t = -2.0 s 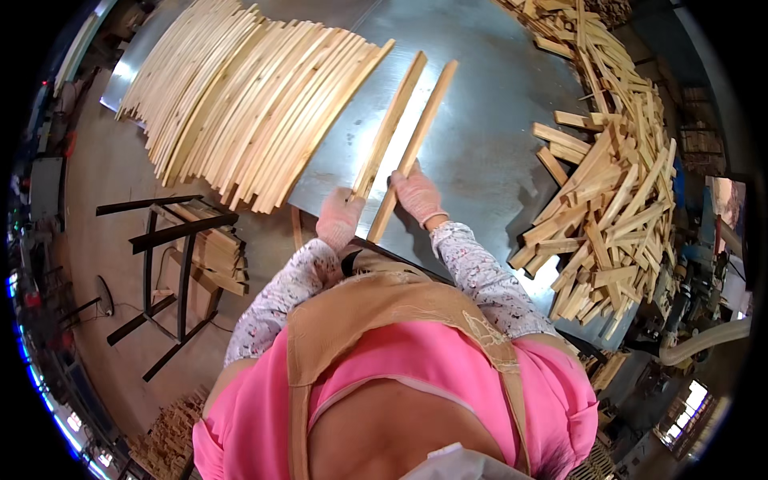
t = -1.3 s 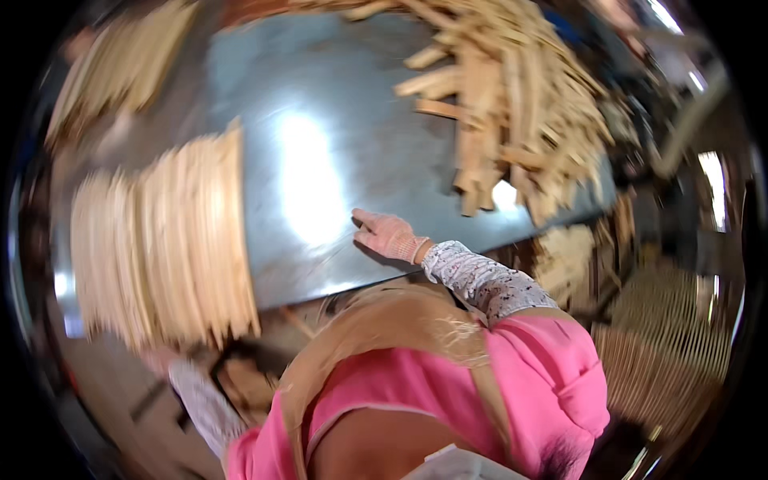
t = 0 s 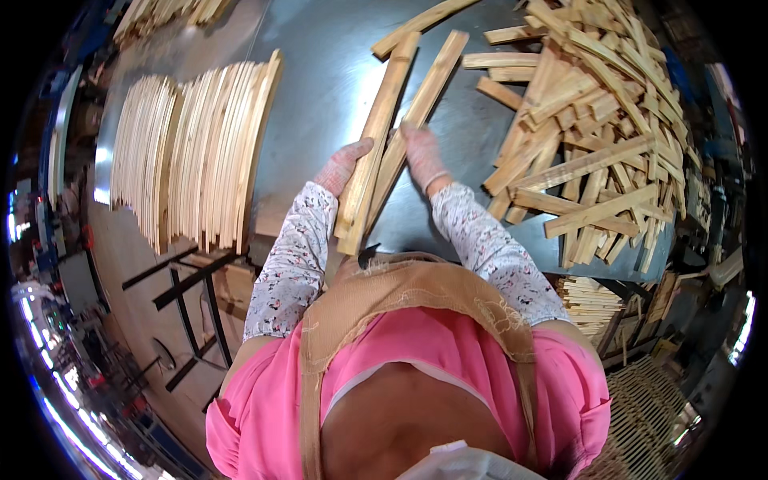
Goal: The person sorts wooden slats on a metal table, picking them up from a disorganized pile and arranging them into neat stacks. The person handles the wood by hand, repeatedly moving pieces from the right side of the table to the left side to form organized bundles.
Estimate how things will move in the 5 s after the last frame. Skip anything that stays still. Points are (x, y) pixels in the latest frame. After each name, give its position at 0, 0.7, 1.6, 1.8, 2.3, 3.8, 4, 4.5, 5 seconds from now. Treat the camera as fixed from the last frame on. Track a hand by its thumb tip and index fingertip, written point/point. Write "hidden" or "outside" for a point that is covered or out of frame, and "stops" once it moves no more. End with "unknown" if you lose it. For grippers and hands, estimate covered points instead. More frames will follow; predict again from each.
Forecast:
bunch of wooden slats: (386, 134) (330, 128) (319, 145) (282, 144) (302, 166) (273, 154) stops
curved wooden slat: (420, 23) (420, 23) (373, 141) (342, 121) (368, 146) (341, 107) (282, 132) (374, 58) (308, 136)
left hand: (370, 142)/(377, 153) (307, 213)/(286, 182) (292, 167)/(307, 167) (278, 218)/(277, 211) (274, 243)/(278, 242) (195, 190)/(191, 183) (200, 167)/(193, 146) (220, 196)/(197, 183) (248, 169)/(239, 150)
right hand: (392, 135)/(404, 134) (361, 80)/(368, 61) (316, 111)/(329, 112) (283, 138)/(312, 124) (295, 136)/(316, 127) (262, 114)/(267, 126) (229, 154)/(252, 153) (359, 109)/(366, 110) (333, 125)/(322, 79)

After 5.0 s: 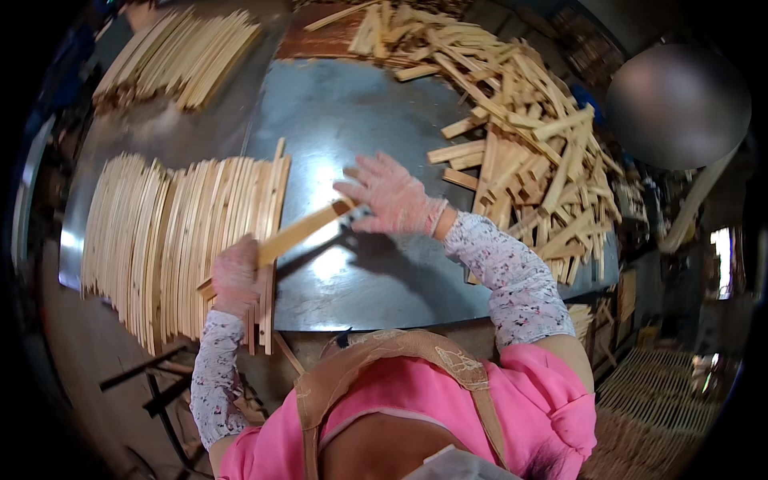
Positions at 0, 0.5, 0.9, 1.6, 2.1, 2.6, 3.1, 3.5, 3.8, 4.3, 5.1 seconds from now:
curved wooden slat: (288, 238) (592, 306) (549, 336) hidden hidden hidden hidden hidden hidden hidden hidden
wide wooden slat: hidden (557, 235) (557, 235) (558, 243) (430, 196) (326, 211) (310, 227) (304, 162) (264, 88) (248, 68) (207, 93)
wooden slat: hidden hidden hidden (517, 257) (415, 228) (270, 247) (270, 247) hidden hidden hidden hidden
left hand: (262, 268)/(251, 248) (492, 269)/(501, 250) (508, 304)/(520, 291) (508, 276)/(510, 247) (416, 245)/(411, 238) (343, 288)/(321, 276) (315, 290)/(312, 284) (296, 203)/(306, 208) (258, 114)/(261, 117) (238, 107)/(223, 101) (195, 137)/(203, 136)
right hand: (355, 220)/(343, 181) (572, 312)/(570, 313) (539, 342)/(537, 345) (564, 295)/(569, 291) (428, 257)/(414, 257) (333, 271)/(332, 263) (444, 148)/(453, 134) (503, 140)/(516, 121) (510, 143)/(522, 128) (515, 144)/(527, 130) (394, 162)/(401, 153)

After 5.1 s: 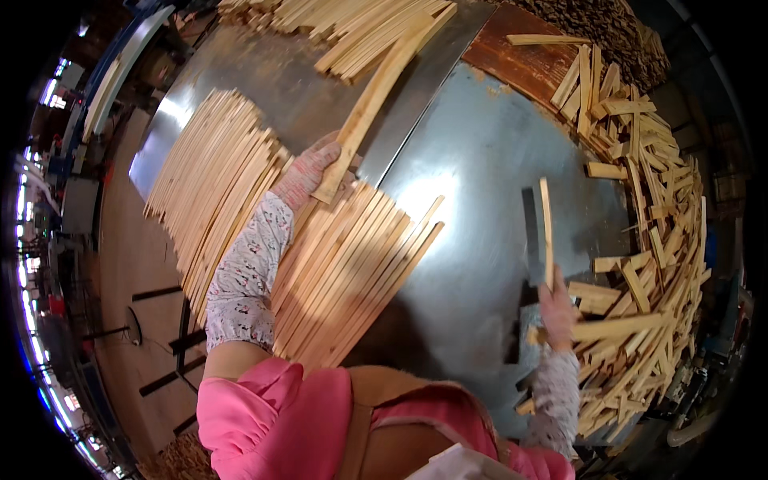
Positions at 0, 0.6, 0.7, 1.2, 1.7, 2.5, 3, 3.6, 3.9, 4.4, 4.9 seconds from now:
wide wooden slat: (373, 98) (421, 237) (409, 266) hidden hidden hidden hidden hidden hidden hidden hidden
flat wooden slat: (604, 328) (414, 399) (414, 399) (455, 337) (477, 319) (380, 37) (400, 47) (400, 47) hidden hidden hidden
wooden slat: hidden hidden hidden hidden hidden hidden hidden (507, 280) (424, 278) (415, 290) (415, 290)
knotty wooden slat: hidden hidden hidden hidden hidden hidden (587, 332) (504, 310) (495, 324) (485, 334) (523, 272)
left hand: (337, 144)/(349, 135) (393, 352)/(385, 307) (372, 325)/(361, 280) (234, 268)/(222, 257) (410, 347)/(406, 312) (362, 79)/(367, 63) (429, 159)/(442, 126) (481, 323)/(482, 321) (378, 348)/(380, 323) (393, 370)/(395, 343) (491, 320)/(491, 307)
right hand: (542, 283)/(553, 272) (392, 275)/(401, 258) (401, 290)/(405, 272) (482, 331)/(483, 309) (496, 303)/(478, 290) (507, 309)/(515, 299) (616, 326)/(636, 317) (467, 362)/(482, 338) (376, 357)/(382, 343) (453, 365)/(459, 355) (475, 380)/(478, 364)

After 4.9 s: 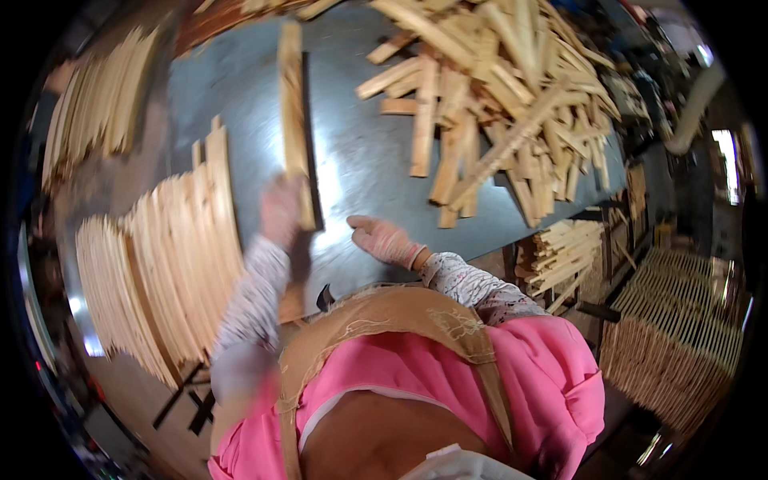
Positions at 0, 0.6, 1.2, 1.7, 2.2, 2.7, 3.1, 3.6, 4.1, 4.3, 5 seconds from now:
knotty wooden slat: (294, 122) (477, 111) (235, 221) hidden hidden hidden hidden hidden hidden hidden hidden
pale wooden slat: hidden hidden hidden (307, 160) (243, 212) (243, 212) hidden hidden hidden hidden hidden
wide wooden slat: hidden hidden hidden hidden hidden (528, 41) (518, 50) (472, 85) (359, 147) (308, 226) (322, 172)
wooden slat: hidden hidden hidden hidden hidden (453, 1) (453, 1) (414, 59) (280, 239) (276, 205) (259, 239)
bunch of wide wooden slats: hidden hidden hidden hidden hidden (518, 3) (518, 3) (455, 20) (309, 189) (320, 166) (342, 91)
left hand: (301, 176)/(297, 169) (464, 187)/(447, 163) (271, 276)/(247, 277) (332, 234)/(325, 237) (266, 299)/(231, 293) (265, 280)/(228, 275) (377, 67)/(362, 43) (399, 103)/(392, 106) (299, 271)/(292, 273) (293, 238)/(285, 235) (298, 305)/(263, 296)
right hand: (358, 235)/(354, 222) (489, 165)/(476, 160) (456, 93)/(460, 75) (477, 74)/(488, 61) (376, 46)/(382, 32) (397, 71)/(397, 60) (522, 43)/(547, 57) (457, 90)/(492, 76) (390, 199)/(382, 149) (377, 248)/(352, 213) (319, 166)/(298, 178)

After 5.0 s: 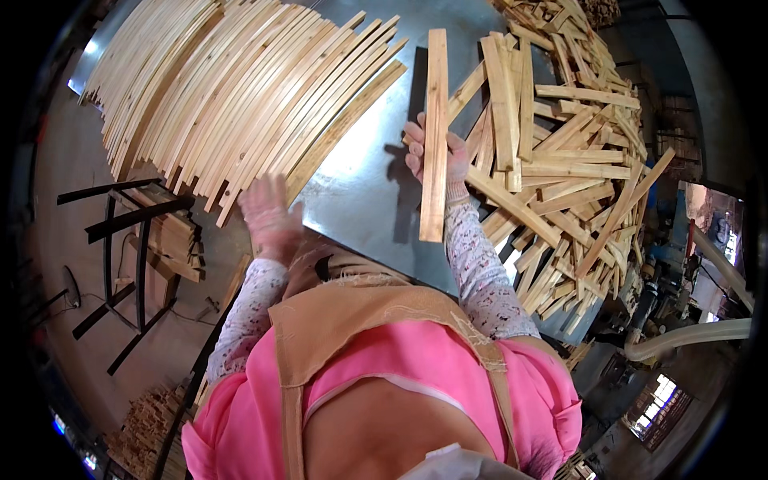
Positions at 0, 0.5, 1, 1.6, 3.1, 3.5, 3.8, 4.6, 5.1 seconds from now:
wide wooden slat: (434, 134) (483, 185) (476, 142) (390, 87) hidden hidden hidden hidden hidden
wooden slat: hidden hidden hidden hidden (497, 83) (430, 145) (368, 123) hidden hidden
wooden slat: hidden hidden hidden hidden (483, 119) (487, 94) (490, 92) (355, 142) hidden
flat wooden slat: hidden hidden hidden hidden (533, 107) (533, 107) (533, 107) (490, 127) (425, 58)
reddish wooden slat: hidden (470, 158) (470, 158) (470, 158) (470, 158) (470, 158) (470, 158) (470, 158) (428, 132)
left hand: (300, 209)/(281, 173) (294, 199)/(284, 166) (413, 215)/(410, 194) (368, 145)/(365, 135) (323, 178)/(321, 138) (412, 175)/(406, 173) (320, 182)/(314, 159) (400, 189)/(391, 170) (383, 126)/(372, 117)
right hand: (450, 129)/(424, 120) (322, 162)/(329, 153) (489, 219)/(490, 218) (417, 115)/(442, 110) (498, 138)/(511, 130) (463, 150)/(482, 136) (477, 149)/(493, 129) (480, 146)/(495, 128) (406, 151)/(429, 136)

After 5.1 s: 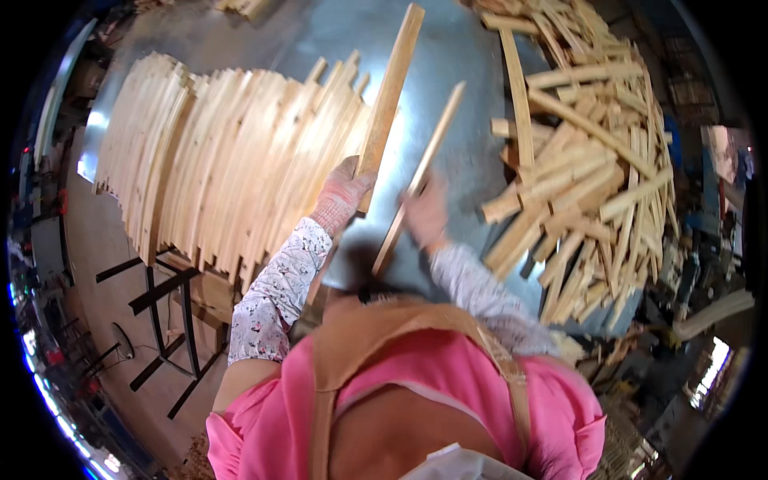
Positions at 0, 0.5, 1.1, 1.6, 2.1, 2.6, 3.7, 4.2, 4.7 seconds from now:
flat wooden slat: (389, 108) outside hidden hidden hidden hidden hidden hidden hidden
reddish wooden slat: (420, 174) (386, 155) (386, 155) (386, 155) (386, 155) hidden hidden hidden hidden
long wooden slat: (518, 96) (518, 96) (453, 108) (411, 128) (438, 111) hidden hidden hidden hidden
wooden slat: hidden (593, 118) (600, 130) (591, 99) (579, 72) (564, 100) outside (486, 136) (424, 161)
wooden slat: hidden hidden hidden hidden hidden hidden (558, 174) (535, 159) (493, 145)
left hand: (374, 177)/(364, 166) outside (440, 157)/(440, 171) (387, 218)/(383, 203) (433, 156)/(436, 152) (502, 50)/(498, 45) (376, 219)/(359, 194) (450, 186)/(458, 177) (399, 191)/(409, 187)
right hand: (406, 192)/(427, 170) (494, 144)/(520, 121) (553, 103)/(550, 108) (553, 52)/(546, 58) (533, 68)/(529, 76) (521, 134)/(514, 145) (544, 39)/(561, 23) (511, 184)/(533, 173) (504, 179)/(512, 159)

